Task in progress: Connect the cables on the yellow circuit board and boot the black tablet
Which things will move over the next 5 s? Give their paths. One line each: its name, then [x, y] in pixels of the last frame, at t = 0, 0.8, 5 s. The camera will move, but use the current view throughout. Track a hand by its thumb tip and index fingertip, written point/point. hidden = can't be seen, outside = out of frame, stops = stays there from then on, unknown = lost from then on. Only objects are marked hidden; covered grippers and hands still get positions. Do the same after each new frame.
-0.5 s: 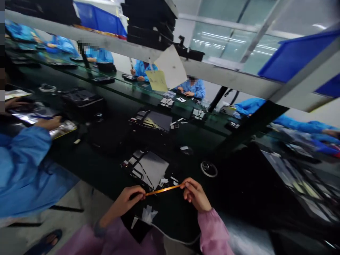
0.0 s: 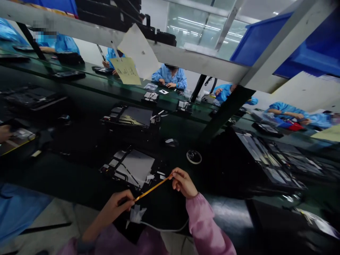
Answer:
black tablet: [132, 168] [132, 168] [145, 170]
right hand: [172, 173]/[172, 175] [175, 172]/[174, 174] [144, 182]/[159, 179]

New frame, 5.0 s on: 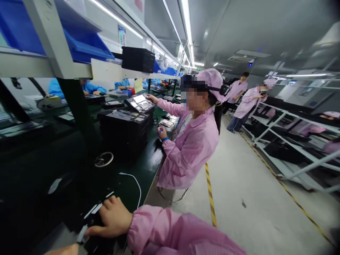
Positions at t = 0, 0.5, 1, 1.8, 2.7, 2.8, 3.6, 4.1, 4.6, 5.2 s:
black tablet: [61, 239] [57, 245] outside outside outside outside outside outside hidden hidden
yellow-edged circuit board: hidden hidden hidden hidden hidden hidden hidden hidden [262, 154] [226, 171]
white charging cable: [139, 188] [139, 188] [136, 210] [133, 180] [137, 194] stops
right hand: [82, 241]/[95, 210] outside/[75, 226] [124, 187]/[120, 177] [135, 183]/[132, 178] [78, 205]/[75, 215] [79, 210]/[79, 215] [68, 228]/[77, 222] [62, 242]/[79, 223] [196, 189]/[194, 189] [245, 173]/[240, 172]

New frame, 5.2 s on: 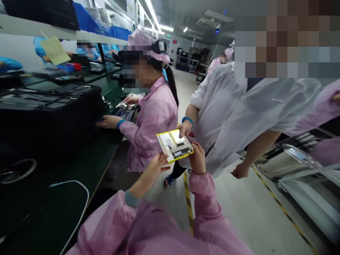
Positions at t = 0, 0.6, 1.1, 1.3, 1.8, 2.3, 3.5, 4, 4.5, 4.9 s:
yellow-edged circuit board: [175, 145] [102, 179] outside outside [32, 184] [65, 177] outside [7, 204] stops
white charging cable: [86, 191] [86, 191] [86, 191] [93, 187] [101, 165] stops
left hand: [168, 153]/[170, 152] [93, 193]/[103, 182] outside outside [21, 190]/[27, 185] outside/[2, 222] [0, 231]/[10, 230] outside/[8, 228] outside/[7, 229] outside/[8, 231]
right hand: [192, 143]/[190, 142] [134, 170]/[128, 171] [33, 199]/[36, 202] [58, 177]/[53, 171] [67, 165]/[64, 158] [73, 163]/[69, 157] [23, 215]/[24, 220] [30, 214]/[22, 221] stops

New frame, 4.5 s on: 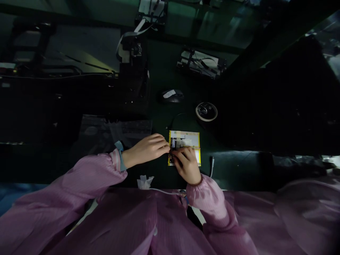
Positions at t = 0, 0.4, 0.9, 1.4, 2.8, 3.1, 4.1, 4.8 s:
left hand: [167, 148]/[168, 151] [166, 148]/[166, 151] [165, 148]/[167, 151] [165, 148]/[167, 151] [168, 158]/[173, 156] [169, 157]/[177, 154] [168, 163]/[175, 157] [159, 145]/[164, 140]
right hand: [175, 156]/[170, 153] [175, 157]/[170, 153] [175, 157]/[169, 153] [175, 157]/[170, 154] [174, 167]/[177, 152] [173, 160]/[177, 146] [213, 140]/[210, 138] [162, 178]/[161, 182]

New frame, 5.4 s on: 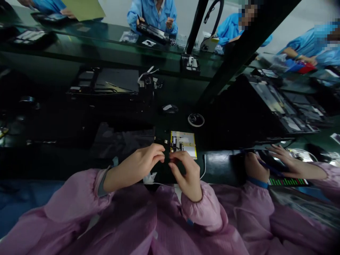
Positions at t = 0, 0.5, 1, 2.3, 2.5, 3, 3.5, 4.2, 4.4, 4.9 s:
orange flex ribbon cable: [164, 152] [169, 149] [172, 146] [151, 135] [150, 135] [149, 136] [150, 135] [164, 143] [171, 146] [170, 145]
left hand: [162, 156]/[165, 153] [163, 150]/[167, 152] [171, 145]/[169, 148] [170, 146]/[171, 148] [170, 147]/[171, 149] [169, 148]/[171, 148] [169, 147]/[171, 148] [160, 147]/[166, 140] [168, 154]/[171, 151] [155, 151]/[158, 151]
right hand: [171, 163]/[168, 160] [170, 149]/[169, 153] [174, 154]/[170, 154] [176, 154]/[172, 149] [176, 154]/[172, 148] [175, 154]/[172, 147] [174, 152]/[172, 149] [175, 153]/[173, 146] [179, 143]/[173, 141] [152, 128]/[150, 129]

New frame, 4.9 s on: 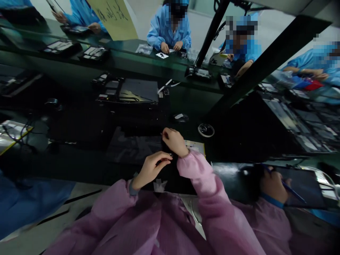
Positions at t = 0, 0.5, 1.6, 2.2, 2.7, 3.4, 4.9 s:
orange flex ribbon cable: [183, 155] [182, 153] [180, 153] [180, 154] [180, 155] [179, 154] [194, 154]
left hand: [169, 161]/[171, 161] [180, 156]/[179, 157] [178, 155]/[178, 157] [178, 155]/[178, 156] [178, 154]/[178, 156] [178, 154]/[178, 156] [145, 156]/[146, 145]
right hand: [165, 137]/[163, 137] [185, 154]/[183, 156] [182, 155]/[178, 157] [181, 155]/[178, 157] [180, 156]/[178, 158] [180, 155]/[178, 159] [197, 151]/[194, 145]

